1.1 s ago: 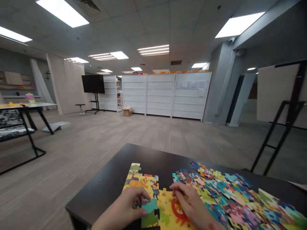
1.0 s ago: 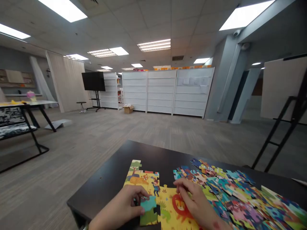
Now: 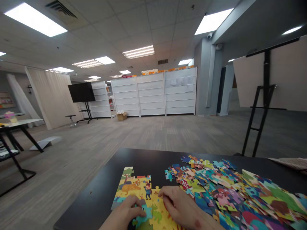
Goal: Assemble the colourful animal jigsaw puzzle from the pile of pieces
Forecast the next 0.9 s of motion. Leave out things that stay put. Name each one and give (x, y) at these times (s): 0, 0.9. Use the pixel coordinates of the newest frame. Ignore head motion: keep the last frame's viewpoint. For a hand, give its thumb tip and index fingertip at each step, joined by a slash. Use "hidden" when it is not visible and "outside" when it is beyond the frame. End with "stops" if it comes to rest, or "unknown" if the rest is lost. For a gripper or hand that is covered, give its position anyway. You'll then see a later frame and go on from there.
left hand: outside/(145, 218) outside/(143, 204)
right hand: (165, 197)/(158, 198) (165, 200)/(159, 205)

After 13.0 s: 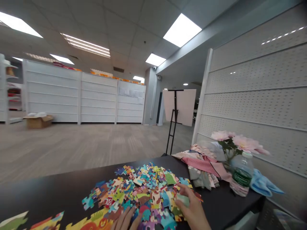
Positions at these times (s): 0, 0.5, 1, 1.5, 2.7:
yellow puzzle piece with tree branches: hidden (116, 207) (87, 206) (73, 208) (100, 208)
green treetop puzzle piece: (183, 199) (130, 193) hidden hidden (104, 196)
right hand: (178, 201)/(175, 186) (131, 189)/(129, 184) (102, 205)/(97, 194) (116, 192)/(111, 186) (108, 198)/(104, 194)

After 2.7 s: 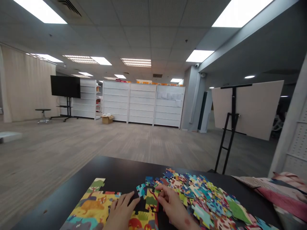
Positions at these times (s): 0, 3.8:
left hand: outside/(140, 200) (146, 209)/(149, 205)
right hand: (159, 198)/(154, 192) (163, 190)/(158, 187)

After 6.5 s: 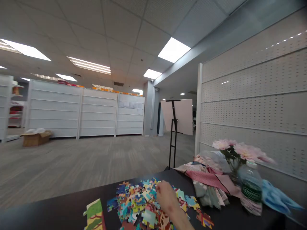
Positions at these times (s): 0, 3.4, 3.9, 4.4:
pale mint puzzle piece: hidden hidden (149, 223) outside

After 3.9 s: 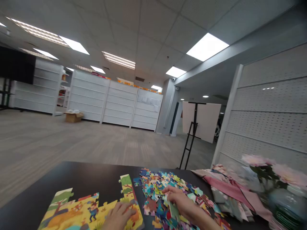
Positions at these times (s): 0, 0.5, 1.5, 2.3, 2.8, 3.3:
pale mint puzzle piece: (173, 208) (126, 199) (125, 199) hidden hidden hidden
left hand: outside/(136, 214) (123, 204)/(124, 199) (120, 197)/(124, 195) unknown
right hand: (167, 197)/(163, 194) (134, 194)/(131, 197) (136, 203)/(129, 189) (157, 182)/(161, 180) (197, 217)/(191, 204) (175, 190)/(168, 180)

